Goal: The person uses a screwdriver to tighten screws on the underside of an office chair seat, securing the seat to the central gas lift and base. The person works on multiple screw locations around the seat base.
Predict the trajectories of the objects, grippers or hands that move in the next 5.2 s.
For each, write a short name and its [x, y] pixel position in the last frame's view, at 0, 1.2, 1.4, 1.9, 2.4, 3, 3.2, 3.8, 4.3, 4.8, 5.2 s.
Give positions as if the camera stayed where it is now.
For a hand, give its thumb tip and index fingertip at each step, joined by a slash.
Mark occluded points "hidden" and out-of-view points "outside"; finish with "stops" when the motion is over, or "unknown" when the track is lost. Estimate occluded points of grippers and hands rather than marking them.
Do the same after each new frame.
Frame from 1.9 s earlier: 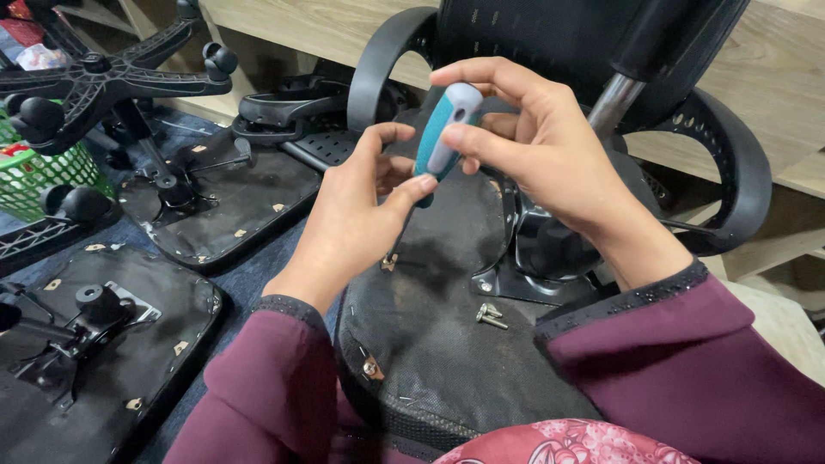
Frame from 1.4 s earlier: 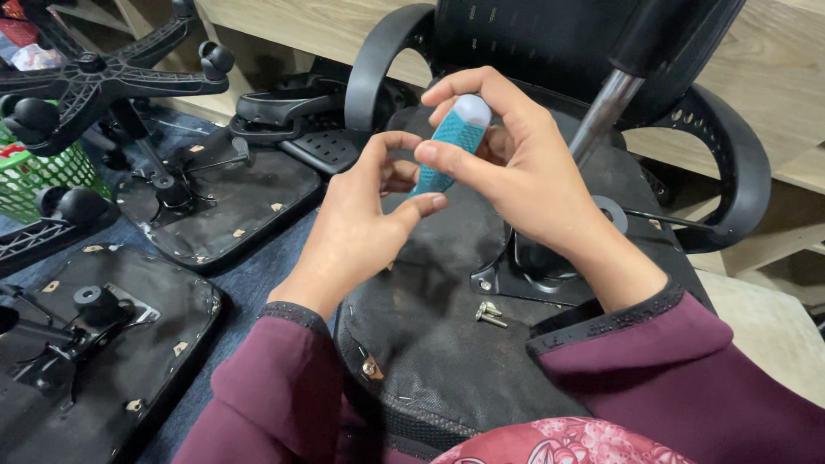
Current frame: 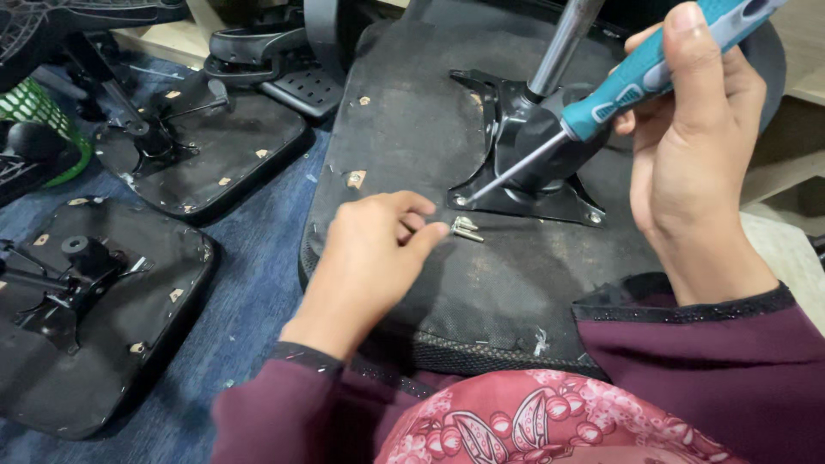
teal-handled screwdriver: [612, 101] [734, 207] [714, 210] [710, 209] [728, 216] [763, 180] [823, 141] outside outside [778, 28] [764, 29]
silver screw: [465, 224] [439, 140] [365, 135] [359, 155] [544, 135] [738, 17] [699, 64] hidden hidden hidden hidden
left hand: [440, 228]/[425, 210] [436, 145]/[437, 151] [358, 143]/[372, 151] [355, 163]/[359, 170] [537, 140]/[530, 124] [729, 24]/outside [693, 68]/[704, 41] [622, 105]/[634, 102] [625, 112]/[646, 104] [627, 124]/[639, 104] [621, 117]/[637, 106]
right hand: [687, 33]/[646, 78] [793, 167]/[771, 190] [767, 175]/[747, 195] [759, 180]/[745, 196] [792, 175]/[770, 185] outside/[803, 147] outside outside outside outside [779, 9]/outside

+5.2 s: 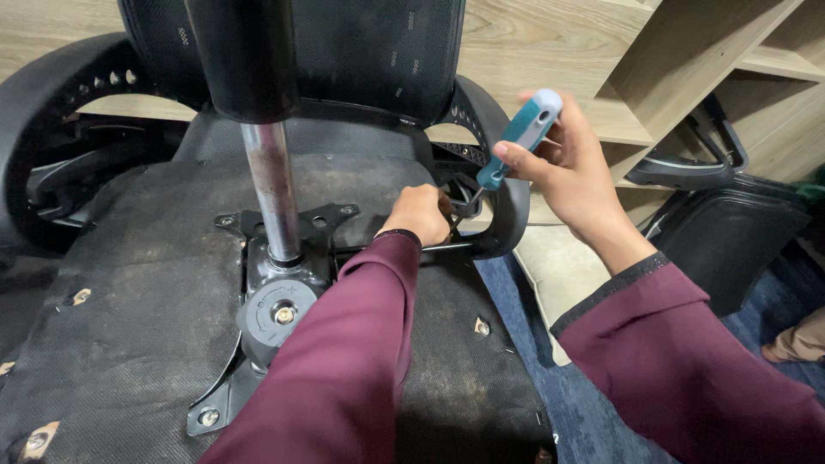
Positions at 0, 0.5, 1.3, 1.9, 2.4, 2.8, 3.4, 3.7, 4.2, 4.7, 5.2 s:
teal-handled screwdriver: [498, 168] [492, 169] [484, 164] [481, 165] [478, 166] [466, 166] [477, 161] [479, 148] [479, 150] [487, 144] [488, 147]
left hand: [438, 222]/[450, 207] [438, 222]/[453, 209] [438, 227]/[455, 216] [446, 220]/[456, 212] [444, 222]/[456, 204] [440, 221]/[454, 202] [477, 186]/[462, 151] [489, 158]/[463, 135] [491, 156]/[469, 119] [487, 156]/[466, 119] [501, 158]/[477, 117]
right hand: [500, 154]/[524, 98] [481, 143]/[526, 98] [491, 122]/[505, 85] [524, 98]/[501, 75] [518, 99]/[498, 72] [504, 104]/[487, 71] [473, 110]/[495, 83] [507, 90]/[482, 72] [484, 105]/[484, 86] [483, 118]/[480, 90] [493, 123]/[486, 91]

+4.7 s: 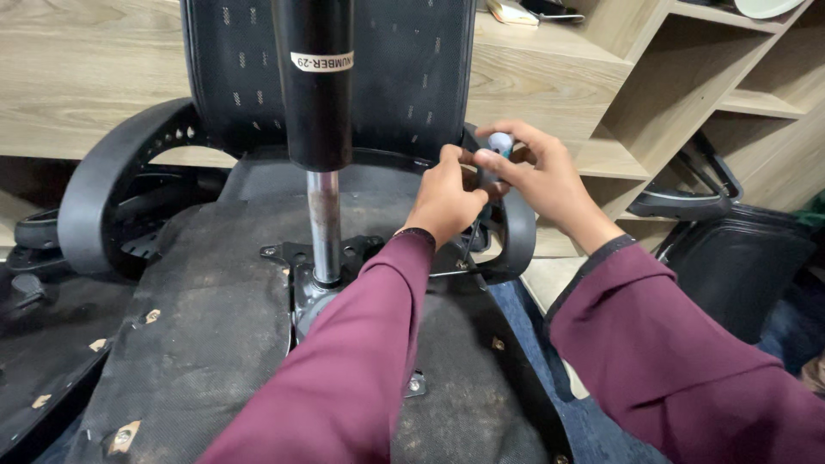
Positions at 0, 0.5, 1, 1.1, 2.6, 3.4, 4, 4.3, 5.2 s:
teal-handled screwdriver: [487, 180] [488, 183] [485, 183] [489, 184] [486, 190] [484, 190] [489, 192] [492, 192] [495, 197]
left hand: [488, 190]/[468, 160] [500, 192]/[477, 158] [489, 195]/[474, 161] [490, 193]/[474, 149] [494, 202]/[476, 157] [494, 205]/[468, 163] [494, 208]/[472, 158] [488, 204]/[476, 154] [509, 220]/[483, 162]
right hand: [482, 159]/[479, 136] [491, 163]/[483, 138] [492, 161]/[485, 137] [486, 162]/[493, 140] [484, 174]/[475, 138] [488, 173]/[482, 139] [495, 171]/[499, 143] [498, 170]/[506, 145] [497, 175]/[513, 156]

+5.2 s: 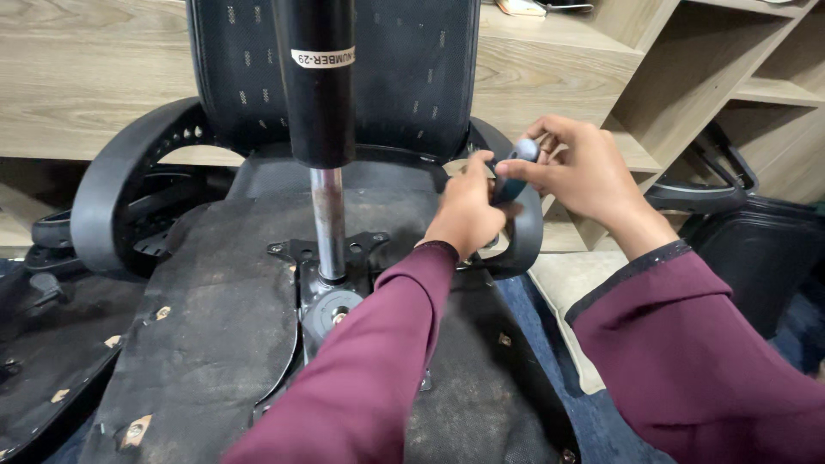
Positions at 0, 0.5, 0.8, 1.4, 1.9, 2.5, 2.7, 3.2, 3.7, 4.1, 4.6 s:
teal-handled screwdriver: [503, 193] [508, 193] [506, 193] [507, 191] [506, 192] [507, 189] [511, 194] [510, 190] [508, 195] [500, 205] [489, 204]
left hand: [518, 216]/[490, 158] [511, 212]/[488, 160] [513, 217]/[496, 157] [512, 206]/[505, 150] [515, 211]/[497, 153] [514, 199]/[499, 156] [523, 206]/[506, 152] [517, 203]/[495, 155] [513, 203]/[504, 151] [479, 197]/[461, 146] [415, 239]/[420, 222]
right hand: [504, 170]/[520, 150] [509, 179]/[509, 142] [509, 176]/[516, 154] [517, 179]/[524, 147] [519, 175]/[535, 150] [521, 182]/[522, 147] [512, 172]/[535, 150] [519, 166]/[541, 155] [503, 176]/[523, 162] [506, 168]/[544, 156] [512, 152]/[497, 136]

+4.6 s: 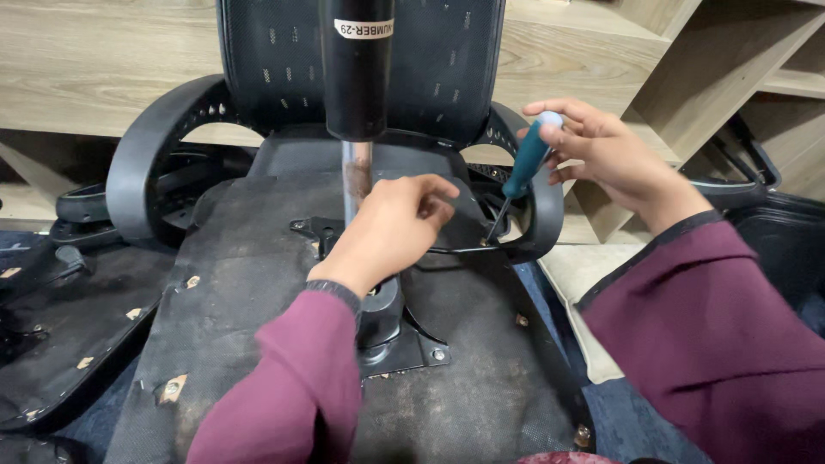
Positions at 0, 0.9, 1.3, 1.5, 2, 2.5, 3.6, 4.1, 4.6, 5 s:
teal-handled screwdriver: [518, 183] [527, 183] [525, 180] [532, 184] stops
left hand: [446, 210]/[451, 196] [438, 256]/[427, 248] [431, 259]/[425, 248] [431, 258]/[425, 247] [432, 261]/[428, 251] [434, 263]/[430, 250] [418, 250]/[428, 249] stops
right hand: [546, 131]/[531, 117] [552, 143]/[551, 121] [548, 142]/[547, 121] [548, 149]/[545, 122] [556, 144]/[552, 120] [546, 146]/[554, 123] [554, 155]/[557, 126] [538, 155]/[549, 147] [554, 142]/[562, 132] [545, 141]/[556, 124]

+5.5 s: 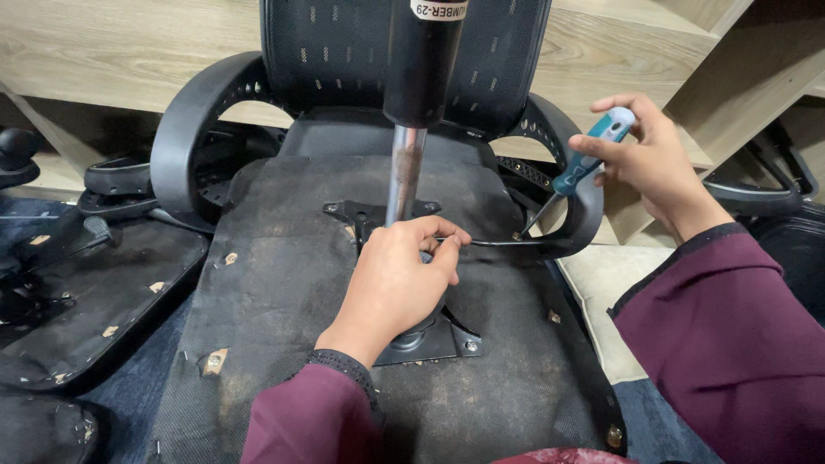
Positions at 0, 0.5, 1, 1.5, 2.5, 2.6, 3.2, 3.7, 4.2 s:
right hand: [581, 142]/[595, 112] [581, 140]/[587, 119] [590, 132]/[598, 114] [579, 140]/[605, 104] [584, 125]/[588, 104] [593, 121]/[585, 102] [581, 121]/[576, 100] [573, 123]/[596, 112] [594, 126]/[580, 104]

